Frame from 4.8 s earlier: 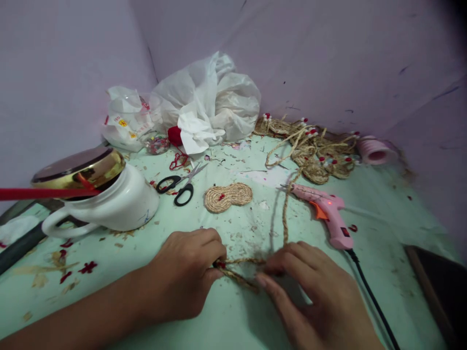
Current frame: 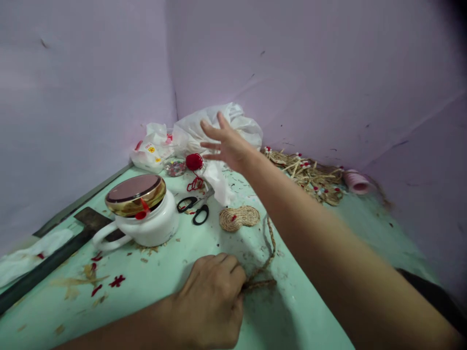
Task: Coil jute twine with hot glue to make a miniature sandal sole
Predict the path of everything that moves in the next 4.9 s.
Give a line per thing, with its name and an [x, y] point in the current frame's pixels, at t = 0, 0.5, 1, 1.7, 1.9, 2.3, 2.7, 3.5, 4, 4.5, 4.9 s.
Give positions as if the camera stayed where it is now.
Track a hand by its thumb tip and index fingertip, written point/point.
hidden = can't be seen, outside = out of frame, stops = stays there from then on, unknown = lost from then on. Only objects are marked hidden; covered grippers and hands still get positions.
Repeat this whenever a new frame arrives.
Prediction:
braided jute twine: [269, 261] [269, 265] [270, 269] [276, 266] [278, 262] [275, 269] [277, 297] [279, 307] [280, 314] [289, 314] [294, 316]
left hand: [234, 295]/[237, 294] [238, 298]/[240, 302] [243, 305]/[242, 311] [241, 310]/[243, 314] [242, 314]/[243, 312] [238, 306]/[240, 309] [253, 314]/[250, 317] [240, 311]/[253, 302] [249, 304]/[253, 313] [233, 318]/[252, 322] [254, 323]/[252, 333]
right hand: [202, 126]/[205, 121] [284, 296]/[280, 297] [282, 311]/[289, 320] [287, 307]/[268, 282] [284, 307]/[266, 278] [287, 313]/[281, 291] [297, 292]/[276, 274] [294, 307]/[289, 314] [296, 315]/[290, 316] [333, 327]/[301, 310] [323, 320]/[307, 323]

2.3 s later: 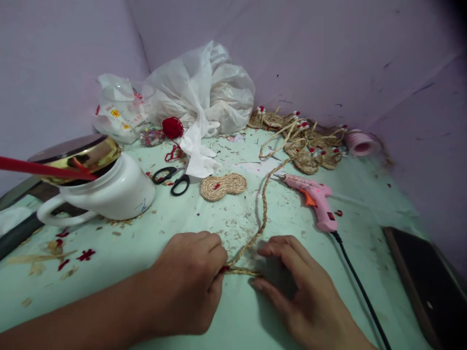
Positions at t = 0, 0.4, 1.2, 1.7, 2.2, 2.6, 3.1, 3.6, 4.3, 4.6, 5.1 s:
braided jute twine: [257, 235] [253, 262] [257, 271] [257, 276] [268, 276] [272, 277] [269, 282] [269, 288] [271, 285] [270, 281] [262, 285]
left hand: [216, 271]/[218, 274] [224, 280]/[224, 281] [216, 276]/[228, 268] [225, 270]/[230, 277] [212, 282]/[231, 284] [230, 286]/[228, 294] [231, 280]/[227, 291] [229, 280]/[230, 290] [235, 285]/[231, 293] [235, 292]/[229, 301] [228, 287]/[230, 294]
right hand: [266, 275]/[260, 256] [276, 256]/[253, 240] [272, 270]/[266, 276] [274, 277]/[267, 278] [311, 284]/[281, 271] [301, 280]/[285, 283] [295, 293]/[288, 295] [288, 298]/[286, 303] [288, 298]/[284, 310] [287, 293]/[287, 302] [282, 284]/[265, 271]

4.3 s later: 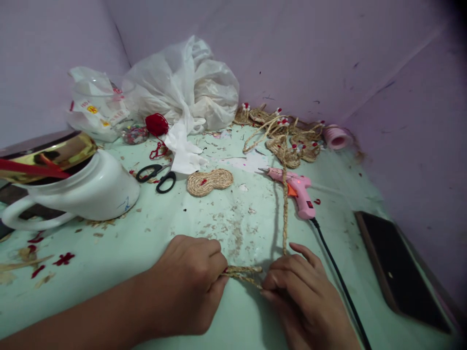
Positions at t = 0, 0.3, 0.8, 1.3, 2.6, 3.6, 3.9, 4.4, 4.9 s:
braided jute twine: [255, 271] [254, 268] [248, 273] [248, 270] [244, 269] [239, 267] [239, 265] [250, 268] [257, 270]
left hand: [222, 275]/[218, 284] [222, 282]/[217, 291] [215, 278]/[218, 284] [219, 278]/[224, 283] [224, 279]/[225, 278] [227, 277]/[226, 276] [224, 273]/[220, 252] [237, 265]/[238, 271] [237, 263]/[242, 272]
right hand: [271, 282]/[267, 293] [270, 278]/[270, 285] [266, 270]/[250, 259] [266, 275]/[253, 272] [250, 281]/[246, 284] [249, 268]/[244, 266] [248, 266]/[245, 266] [255, 273]/[254, 259] [269, 270]/[265, 277]

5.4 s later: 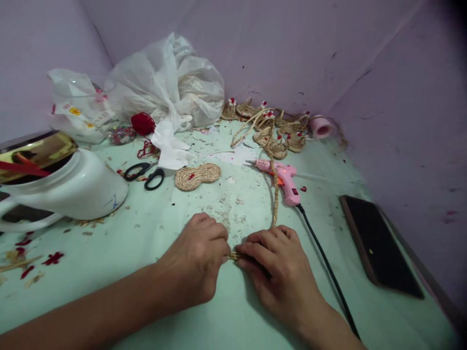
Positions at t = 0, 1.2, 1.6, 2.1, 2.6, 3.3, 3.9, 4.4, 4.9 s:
braided jute twine: [235, 256] [223, 259] [223, 259] [220, 258] [244, 224] [247, 218] [240, 211] [238, 211] [239, 226]
coiled jute sandal sole: [198, 176] [198, 176] [198, 176] [198, 176] [198, 173] [219, 200] [216, 206] [216, 203] [213, 200]
left hand: [224, 252]/[229, 263] [212, 263]/[217, 256] [209, 262]/[215, 267] [208, 278]/[221, 257] [187, 186]/[187, 166] [227, 243]/[229, 225] [229, 254]/[227, 238] [216, 244]/[221, 249] [215, 235]/[220, 245]
right hand: [244, 255]/[236, 254] [237, 260]/[225, 256] [236, 264]/[224, 261] [235, 263]/[225, 260] [253, 237]/[249, 231] [253, 229]/[251, 232] [247, 218]/[245, 223] [244, 219]/[244, 221] [249, 216]/[241, 223]

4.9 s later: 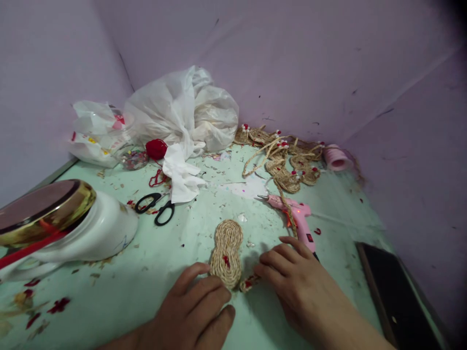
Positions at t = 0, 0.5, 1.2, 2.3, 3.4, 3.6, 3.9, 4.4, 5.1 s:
braided jute twine: [252, 281] [244, 270] [244, 253] [253, 309] [251, 301] [253, 302] [251, 302] [251, 294] [250, 292]
coiled jute sandal sole: [227, 253] [227, 251] [228, 249] [206, 215] stops
left hand: [230, 305]/[234, 312] [232, 308]/[239, 300] [241, 307]/[247, 281] [245, 316]/[253, 311] [246, 310]/[244, 305] [250, 312]/[243, 309] [249, 310]/[242, 309] [246, 302]/[242, 309] [245, 299]/[244, 301]
right hand: [263, 270]/[254, 277] [246, 256]/[244, 263] [256, 248]/[244, 247] [264, 320]/[255, 317] [261, 308]/[252, 303] [258, 309]/[249, 301] [257, 307]/[251, 305] [256, 302]/[248, 303] [261, 304]/[250, 292]

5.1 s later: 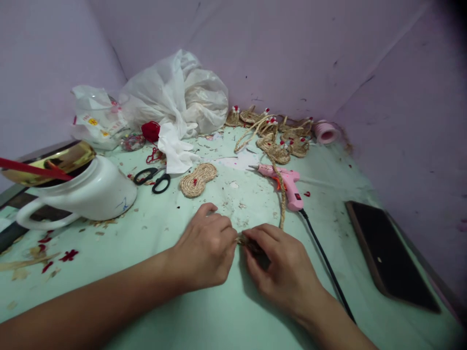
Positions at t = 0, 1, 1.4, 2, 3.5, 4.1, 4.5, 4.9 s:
braided jute twine: [240, 239] [266, 244] [258, 242] [249, 237] [243, 187] [241, 192] [246, 199] [248, 198]
pink hot glue gun: [287, 180] [287, 180] [287, 180] [287, 180] [344, 187] [320, 209] [311, 212] [304, 216]
left hand: [235, 243]/[235, 248] [231, 245]/[231, 245] [228, 240]/[231, 244] [232, 237]/[240, 239] [219, 196]/[224, 207] [229, 210]/[227, 225] [232, 218]/[225, 232] [232, 220]/[226, 233]
right hand: [249, 247]/[240, 240] [295, 210]/[295, 205] [263, 245]/[265, 224] [251, 242]/[249, 237] [320, 213]/[323, 206] [321, 232]/[304, 237] [317, 235]/[300, 241] [308, 239]/[300, 249]

